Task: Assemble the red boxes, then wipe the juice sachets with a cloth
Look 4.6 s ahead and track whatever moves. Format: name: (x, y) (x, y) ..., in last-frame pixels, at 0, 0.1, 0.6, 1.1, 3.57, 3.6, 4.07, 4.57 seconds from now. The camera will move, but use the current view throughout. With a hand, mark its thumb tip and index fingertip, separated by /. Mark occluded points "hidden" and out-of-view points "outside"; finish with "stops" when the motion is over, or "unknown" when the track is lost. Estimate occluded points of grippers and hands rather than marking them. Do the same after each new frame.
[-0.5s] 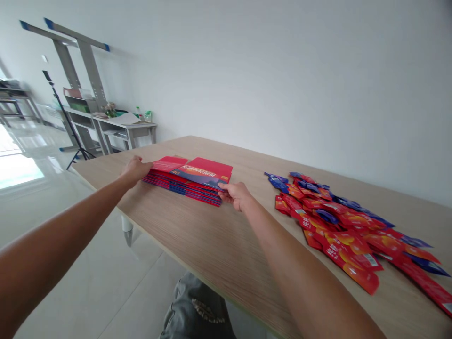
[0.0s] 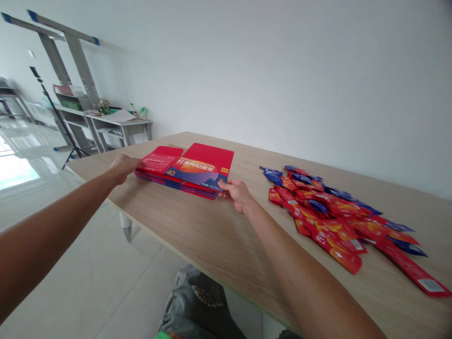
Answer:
red printed cardboard box: (186, 164) (189, 167) (229, 208) (293, 243) (349, 252) (347, 251) (369, 260) (348, 257)
right hand: (212, 182)/(221, 183) (217, 187)/(226, 187) (284, 250)/(281, 236) (367, 318)/(354, 288) (399, 310)/(348, 264) (395, 307)/(347, 261) (403, 317)/(387, 286) outside/(427, 322)

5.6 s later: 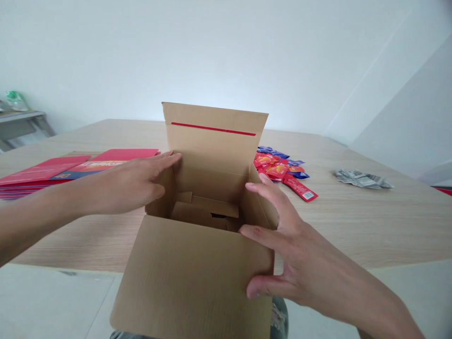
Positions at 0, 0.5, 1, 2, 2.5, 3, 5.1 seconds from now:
red printed cardboard box: (207, 215) (203, 214) (202, 215) (203, 218) (218, 212) (201, 226) (202, 225)
right hand: (245, 281)/(239, 239) (241, 291)/(241, 243) (250, 278)/(240, 201) (254, 259)/(253, 186) (255, 260)/(250, 189) (255, 308)/(282, 172) (261, 243)/(278, 273)

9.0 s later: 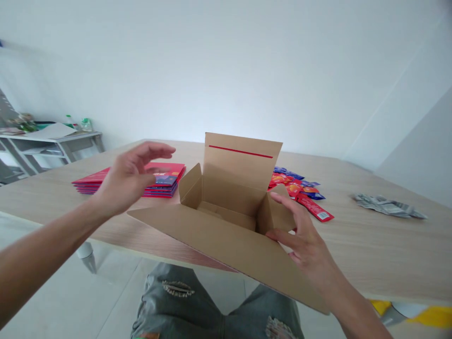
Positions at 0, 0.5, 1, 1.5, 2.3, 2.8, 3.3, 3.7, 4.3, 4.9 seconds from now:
red printed cardboard box: (225, 215) (222, 200) (204, 140) (187, 132) (164, 140) stops
red printed cardboard box: (145, 173) (145, 173) (145, 173) (145, 173) (145, 173) (145, 173) (145, 173) (114, 159) (98, 159) (231, 212)
left hand: (169, 179)/(174, 156) (178, 215)/(185, 211) (178, 153)/(171, 148) (176, 140)/(165, 132) (161, 148)/(150, 139) (142, 142)/(142, 141) (109, 176)/(102, 175) (107, 180)/(100, 177) (118, 173)/(107, 172) (182, 173)/(195, 186)
right hand: (274, 236)/(265, 243) (265, 214)/(259, 213) (244, 224)/(244, 205) (243, 244)/(234, 231) unknown

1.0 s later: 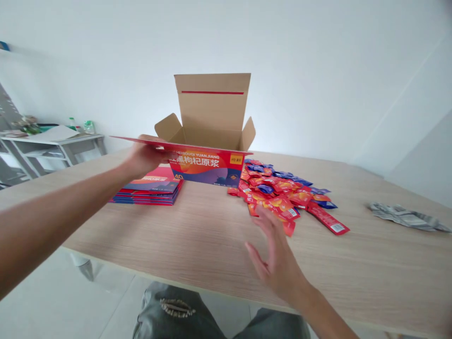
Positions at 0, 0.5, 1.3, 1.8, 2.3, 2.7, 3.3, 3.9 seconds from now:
red printed cardboard box: (208, 146) (190, 137) (166, 144) stops
red printed cardboard box: (145, 183) (145, 183) (145, 183) (145, 183) (145, 183) (138, 180) (158, 182) (243, 230)
left hand: (179, 160)/(172, 154) (178, 145)/(167, 136) (162, 153)/(151, 143) (143, 146)/(143, 145) (107, 181)/(100, 181) (105, 186)/(98, 184) (114, 182)/(103, 179) (183, 186)/(198, 198)
right hand: (252, 240)/(253, 220) (250, 262)/(240, 246) unknown

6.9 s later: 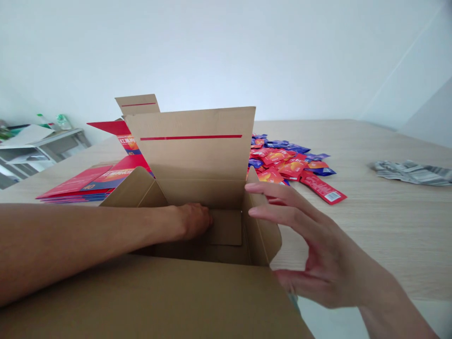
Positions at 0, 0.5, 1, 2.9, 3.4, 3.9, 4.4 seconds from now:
red printed cardboard box: (194, 240) (193, 241) (192, 241) (191, 206) (193, 196) (196, 213) (197, 215)
left hand: (195, 230)/(200, 233) (192, 230)/(199, 233) (176, 244)/(179, 261) (95, 238)/(160, 218) (156, 273)/(169, 236) (147, 272)/(151, 275) (142, 281)/(155, 265)
right hand: (257, 284)/(246, 219) (234, 272)/(243, 222) (236, 240)/(213, 229) (203, 236)/(219, 206) (204, 233)/(221, 196) (226, 280)/(218, 230) unknown

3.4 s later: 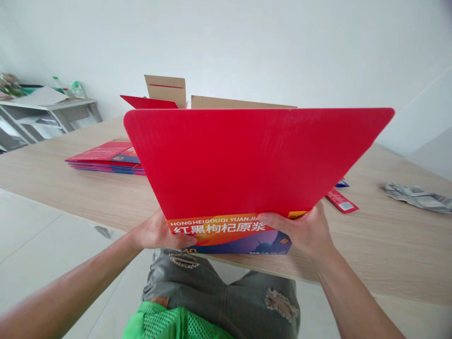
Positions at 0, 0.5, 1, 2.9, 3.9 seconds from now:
red printed cardboard box: (235, 181) (234, 197) (237, 198) (209, 124) (204, 114)
left hand: (189, 245)/(210, 213) (185, 243)/(189, 245) (183, 249)/(199, 236) (216, 146)/(189, 126) (228, 137)/(200, 121)
right hand: (252, 213)/(261, 185) (268, 256)/(253, 215) unknown

